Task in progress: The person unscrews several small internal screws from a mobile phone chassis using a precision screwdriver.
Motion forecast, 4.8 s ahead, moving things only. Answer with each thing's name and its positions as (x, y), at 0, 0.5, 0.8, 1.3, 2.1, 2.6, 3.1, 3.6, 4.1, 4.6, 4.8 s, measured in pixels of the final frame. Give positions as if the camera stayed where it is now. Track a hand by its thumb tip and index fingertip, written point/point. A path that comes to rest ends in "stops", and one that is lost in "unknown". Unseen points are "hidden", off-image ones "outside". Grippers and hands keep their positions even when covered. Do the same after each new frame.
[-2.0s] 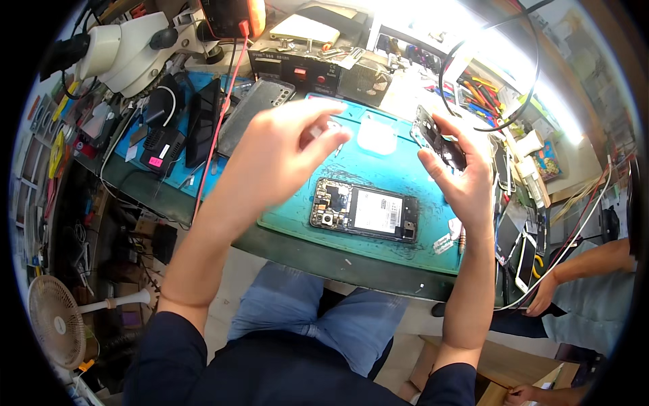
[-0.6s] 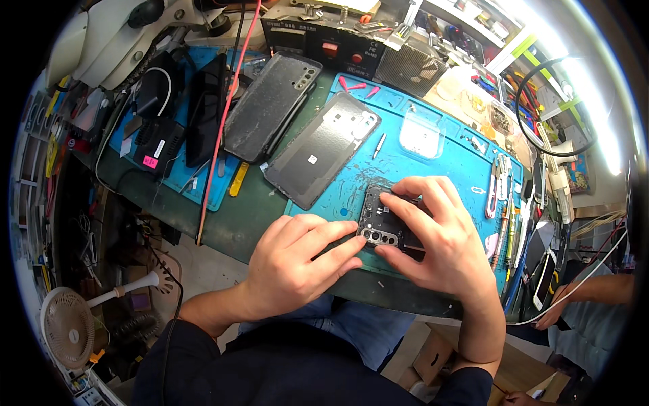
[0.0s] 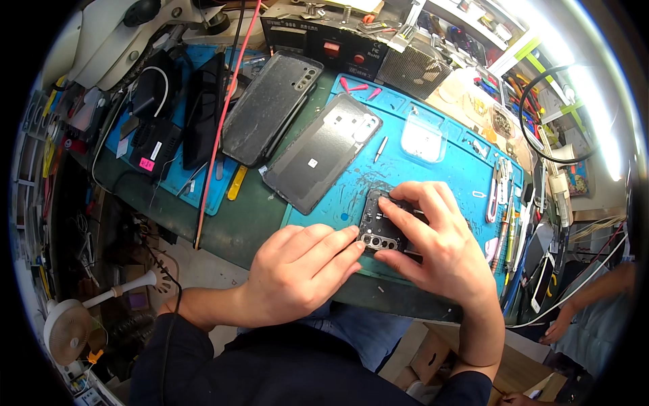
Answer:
silver and copper precision screwdriver: (500, 244) (500, 244) (500, 244) (500, 244) (500, 244) (500, 244) (500, 244) (516, 229) (537, 222) (477, 145) (465, 144)
left hand: (346, 264)/(358, 244) (358, 251)/(379, 194) (355, 245)/(372, 190) (351, 238)/(373, 194) (351, 241)/(375, 194) (349, 245)/(376, 201) (358, 261)/(375, 204) (383, 278)/(388, 203) (408, 169)/(404, 156) (396, 113)/(399, 101) (392, 119)/(395, 107)
right hand: (387, 255)/(389, 206) (385, 258)/(390, 206) (396, 256)/(400, 199) (393, 248)/(403, 212) (390, 245)/(400, 196) (387, 267)/(401, 222) (377, 271)/(406, 218) (503, 209)/(513, 198) (536, 206)/(541, 198) (483, 141)/(497, 117) (466, 143)/(478, 118)

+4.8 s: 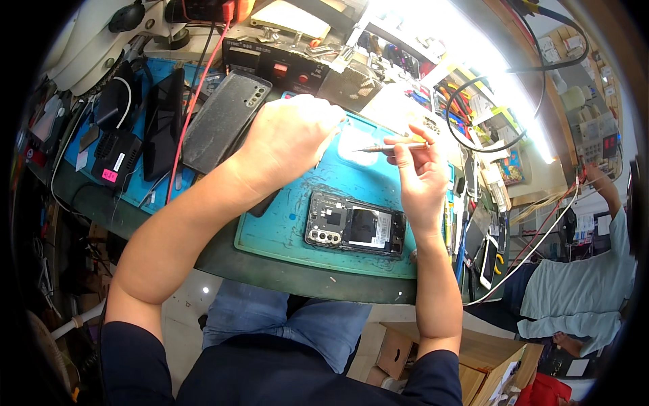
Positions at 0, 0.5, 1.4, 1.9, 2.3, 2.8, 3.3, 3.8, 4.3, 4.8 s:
silver and copper precision screwdriver: (396, 147) (400, 150) (384, 191) (375, 196) (372, 196) (373, 194) (375, 192) (374, 193) (417, 151) (409, 151)
left hand: (330, 130)/(333, 119) (348, 154)/(356, 142) (338, 208)/(342, 203) (338, 206)/(342, 203) (333, 213)/(331, 191) (331, 216)/(326, 191) (332, 215)/(325, 189) (332, 215)/(325, 189) (336, 200)/(328, 181) (344, 158)/(345, 145)
right hand: (397, 146)/(408, 125) (404, 149)/(419, 124) (375, 191)/(388, 150) (367, 203)/(368, 168) (367, 203)/(373, 149) (364, 198)/(372, 146) (370, 193)/(380, 140) (365, 200)/(373, 149) (424, 147)/(437, 127) (418, 146)/(432, 125)

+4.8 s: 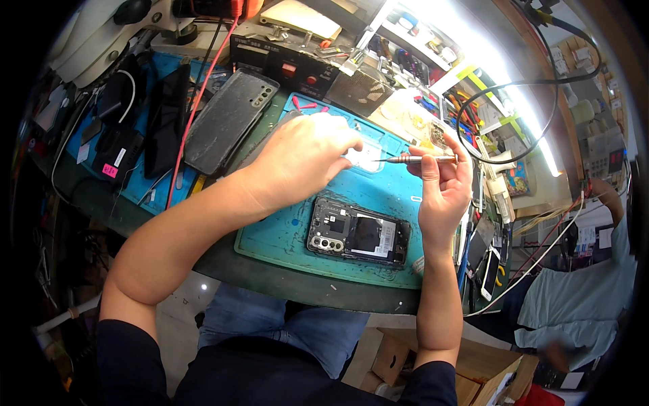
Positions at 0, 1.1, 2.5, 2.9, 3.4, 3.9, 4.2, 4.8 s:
silver and copper precision screwdriver: (417, 159) (406, 174) hidden hidden hidden hidden (419, 171) (398, 158)
left hand: (350, 164)/(352, 151) (353, 179)/(349, 169) (306, 197)/(322, 174) (296, 196)/(313, 167) (291, 189)/(306, 161) (294, 184)/(308, 161) (333, 177)/(337, 157) (328, 151)/(333, 137)
right hand: (426, 154)/(441, 133) (404, 173)/(432, 135) (325, 218)/(327, 166) (300, 215)/(316, 154) (301, 207)/(320, 148) (300, 206)/(312, 144) (418, 173)/(449, 135) (403, 156)/(420, 131)

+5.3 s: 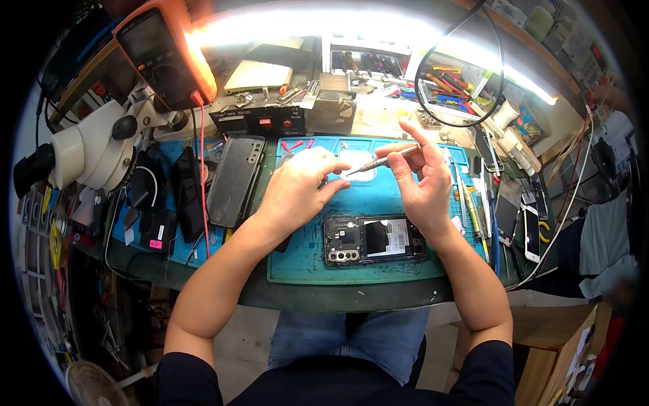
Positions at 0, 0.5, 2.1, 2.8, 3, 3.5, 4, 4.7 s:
silver and copper precision screwdriver: (383, 160) (386, 164) (386, 177) (347, 208) (355, 200) (353, 196) (351, 196) (375, 173)
left hand: (343, 184)/(344, 167) (348, 186)/(336, 180) (346, 200)/(341, 192) (325, 227)/(336, 216) (325, 222)/(333, 212) (326, 218)/(329, 217) stops
right hand: (389, 156)/(400, 122) (391, 161)/(401, 121) (384, 175)/(395, 131) (351, 211)/(328, 180) (359, 198)/(335, 163) (353, 196)/(340, 148) (350, 196)/(338, 146) (370, 169)/(375, 126)

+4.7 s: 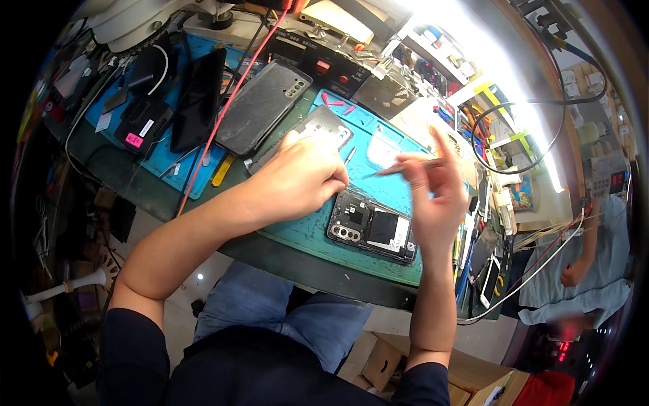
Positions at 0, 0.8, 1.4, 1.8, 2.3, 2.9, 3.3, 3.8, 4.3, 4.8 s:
silver and copper precision screwdriver: (408, 168) (422, 160) (412, 167) (414, 172) (404, 190) (395, 230) (391, 233) stops
left hand: (338, 186)/(337, 186) (339, 176)/(340, 175) (357, 181)/(360, 165) (360, 183)/(353, 175) (350, 200)/(346, 190) (354, 242)/(359, 238) (353, 242)/(356, 238) (343, 193)/(352, 181) (343, 198)/(348, 186) (340, 197)/(346, 186)
right hand: (406, 163)/(429, 128) (428, 152)/(449, 130) (427, 158)/(448, 131) (423, 164)/(447, 134) (399, 188)/(424, 142) (385, 230)/(393, 187) (376, 239)/(380, 200) (384, 235)/(387, 183) (380, 233)/(382, 183) (385, 230)/(386, 179)

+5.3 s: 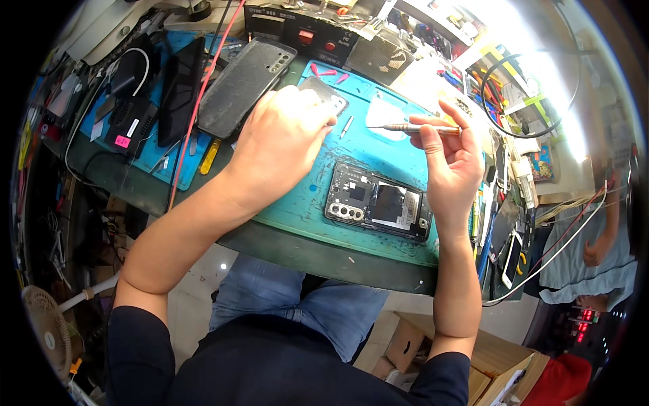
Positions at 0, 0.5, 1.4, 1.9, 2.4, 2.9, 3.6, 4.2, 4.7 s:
silver and copper precision screwdriver: (417, 128) (422, 125) (414, 150) (425, 155) (381, 196) (367, 199) (370, 193) (360, 201) (373, 187)
left hand: (325, 127)/(328, 121) (334, 133)/(334, 121) (360, 157)/(352, 149) (365, 178)/(361, 165) (358, 146)/(351, 117) (347, 165)/(351, 138) (345, 167)/(350, 149) stops
right hand: (425, 127)/(438, 101) (429, 123)/(442, 100) (416, 148)/(436, 106) (426, 148)/(458, 107) (362, 199)/(374, 154) (357, 203)/(360, 149) (349, 208)/(359, 146) (343, 212)/(340, 152) (368, 192)/(368, 136)

